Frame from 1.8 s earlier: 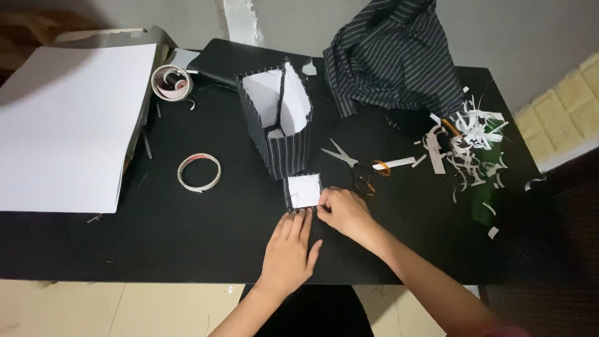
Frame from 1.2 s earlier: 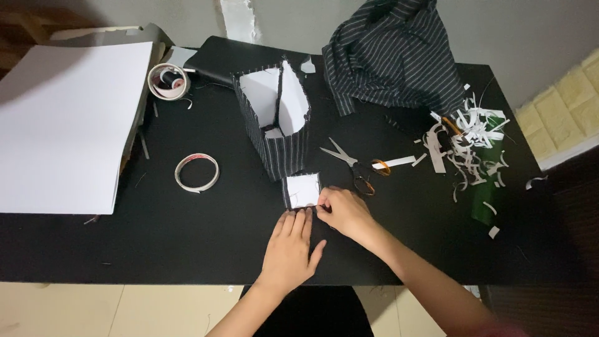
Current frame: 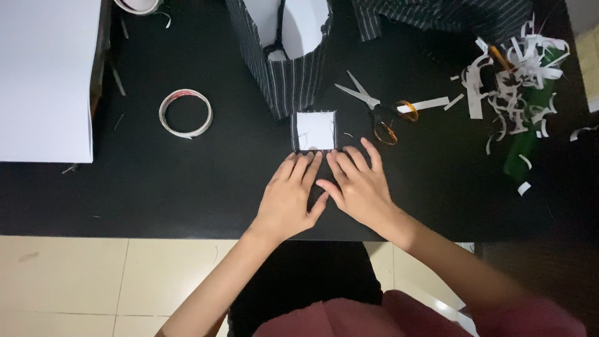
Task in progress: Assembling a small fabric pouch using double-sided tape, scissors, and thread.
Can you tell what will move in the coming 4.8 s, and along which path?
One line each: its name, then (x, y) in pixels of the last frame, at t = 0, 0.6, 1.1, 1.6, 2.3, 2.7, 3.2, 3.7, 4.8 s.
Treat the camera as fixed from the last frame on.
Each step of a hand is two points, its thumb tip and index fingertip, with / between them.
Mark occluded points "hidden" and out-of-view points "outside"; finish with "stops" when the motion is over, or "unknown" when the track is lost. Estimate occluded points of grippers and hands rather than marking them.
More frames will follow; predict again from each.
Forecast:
small striped fabric square with white backing: (314, 131) (334, 151) (339, 151) (340, 157) (337, 149) (335, 159) (347, 156) (341, 151) (341, 151)
left hand: (328, 196)/(319, 156) (327, 188)/(328, 171) (318, 143)/(318, 126) (317, 154)/(319, 145) (316, 140)/(316, 124) (328, 189)/(322, 180) (328, 189)/(324, 190) (321, 171)/(323, 178) (354, 203)/(345, 172)
right hand: (317, 179)/(329, 157) (344, 130)/(342, 124) (347, 134)/(344, 127) (367, 141)/(364, 142) (351, 135)/(346, 125) (358, 175)/(360, 171) (356, 190)/(356, 186) (356, 176)/(355, 171) (358, 176)/(358, 170)

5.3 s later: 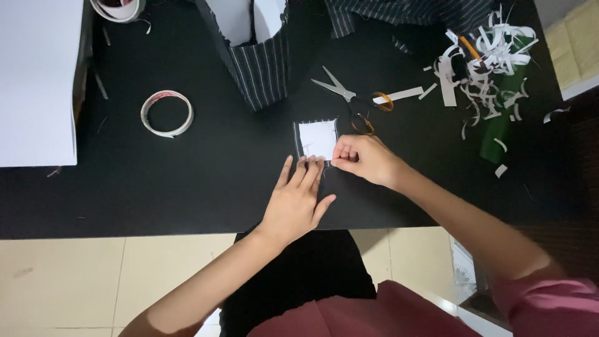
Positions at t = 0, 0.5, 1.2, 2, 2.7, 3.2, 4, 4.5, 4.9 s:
small striped fabric square with white backing: (316, 140) (315, 144) (316, 144) (320, 153) (313, 144) (312, 147) (312, 155) stops
left hand: (336, 198)/(320, 163) (339, 207)/(318, 166) (323, 232)/(319, 172) (322, 239)/(320, 180) (293, 137)/(292, 125) (293, 136)/(295, 126) (290, 138)/(292, 134) (293, 144)/(292, 145) (295, 139)/(289, 147)
right hand: (336, 163)/(336, 158) (334, 179)/(331, 167) (320, 196)/(327, 169) (344, 190)/(334, 180) (324, 128)/(325, 120) (321, 128)/(323, 123) (315, 133)/(317, 135) (320, 137)/(317, 138) (322, 140)/(320, 140)

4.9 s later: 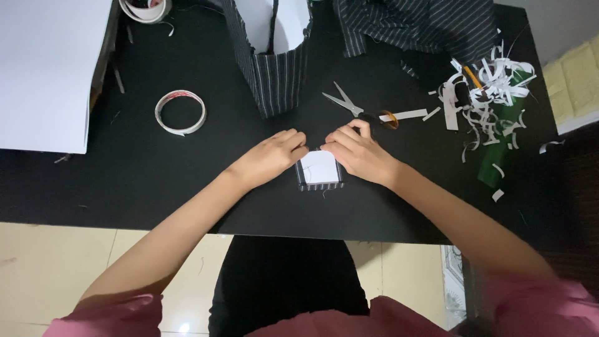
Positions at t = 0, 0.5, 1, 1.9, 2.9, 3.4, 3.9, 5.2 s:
small striped fabric square with white backing: (319, 168) (320, 171) (319, 168) (319, 170) (330, 140) (332, 139) (334, 135) (330, 139)
left hand: (304, 148)/(297, 155) (302, 159)/(301, 160) (301, 157)/(305, 154) (303, 159)/(303, 156) (326, 120)/(326, 121) (326, 120)/(330, 117) stops
right hand: (330, 151)/(327, 151) (327, 158)/(327, 157) (337, 150)/(334, 149) (325, 165)/(321, 150) (342, 117)/(338, 116) (341, 117)/(338, 112) (345, 112)/(343, 108) (340, 117)/(339, 113)

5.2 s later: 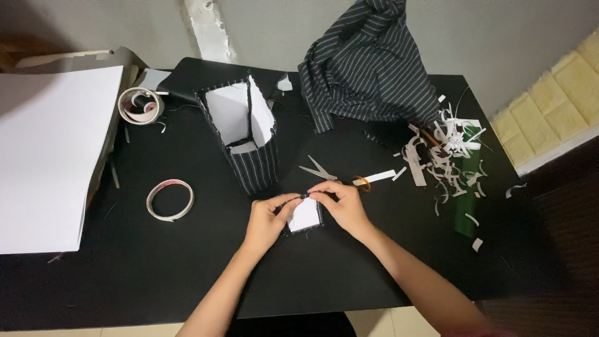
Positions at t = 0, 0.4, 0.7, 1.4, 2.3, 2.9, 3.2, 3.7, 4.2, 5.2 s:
small striped fabric square with white backing: (303, 214) (303, 215) (301, 221) (301, 220) (292, 210) (257, 197) (254, 192) (246, 201) (237, 207) (263, 228)
tall pinstriped fabric pouch with white lining: (242, 139) (242, 139) (242, 139) (242, 139) (242, 139) (242, 139) (242, 139) (238, 134) (225, 136) (239, 147)
left hand: (297, 201)/(301, 196) (294, 200)/(300, 197) (299, 204)/(303, 203) (293, 205)/(294, 195) (271, 185)/(287, 191) (245, 200)/(236, 193) (241, 195)/(231, 187) (232, 194)/(224, 187) (218, 198)/(216, 189) (179, 253)/(164, 236)
right hand: (311, 194)/(309, 190) (310, 195)/(309, 193) (303, 202)/(305, 201) (310, 197)/(309, 193) (315, 194)/(317, 198) (277, 189)/(282, 181) (276, 183)/(280, 172) (271, 187)/(272, 179) (265, 187)/(264, 184) (409, 165)/(404, 174)

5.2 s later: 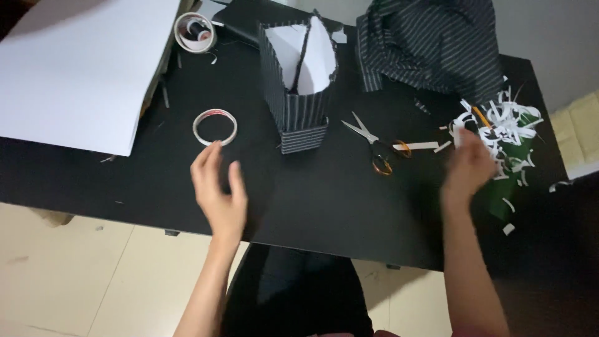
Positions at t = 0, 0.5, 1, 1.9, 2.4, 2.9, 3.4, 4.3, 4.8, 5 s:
black thread spool with needle: hidden hidden hidden (510, 94) (343, 134) (278, 155) (269, 165) (296, 181) (282, 178) (293, 177)
left hand: (231, 164)/(220, 145) (206, 190)/(198, 172) (207, 193)/(205, 175) (248, 178)/(245, 158) (350, 134)/(349, 124) (283, 147)/(285, 141) (274, 155)/(273, 159) (305, 167)/(306, 171) (290, 160)/(291, 171) (302, 159)/(296, 178)
right hand: (464, 131)/(456, 139) (523, 153)/(468, 142) (562, 177)/(542, 156) (526, 108)/(526, 113) (367, 126)/(357, 127) (357, 144)/(354, 142) (398, 130)/(394, 131) (334, 172)/(333, 177) (440, 104)/(434, 119) (492, 101)/(490, 107)

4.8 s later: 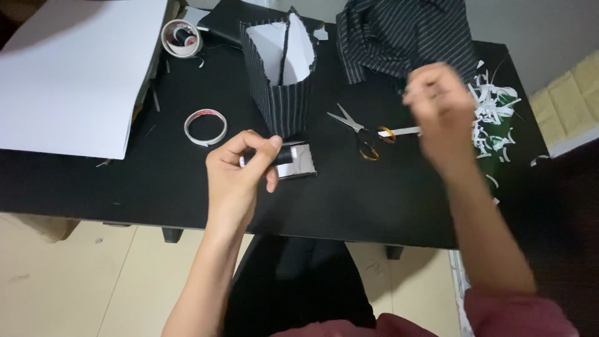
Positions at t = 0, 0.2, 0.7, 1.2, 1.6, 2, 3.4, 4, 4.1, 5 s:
black thread spool with needle: (269, 158) (279, 155) (319, 166) (319, 164) (330, 170) (282, 159) (241, 161) (230, 179) (237, 182) (315, 63)
left hand: (275, 141)/(277, 152) (286, 138)/(281, 156) (332, 151)/(326, 168) (328, 150)/(329, 156) (340, 157)/(338, 162) (290, 141)/(285, 160) (236, 152)/(241, 142) (210, 167)/(237, 164) (219, 169)/(247, 164) (370, 49)/(382, 40)
right hand: (411, 79)/(407, 95) (458, 73)/(458, 80) (358, 147)/(364, 158) (369, 150)/(370, 151) (365, 158)/(366, 161) (487, 74)/(485, 73) (255, 198)/(240, 167) (342, 128)/(333, 147) (354, 111)/(337, 128) (399, 41)/outside

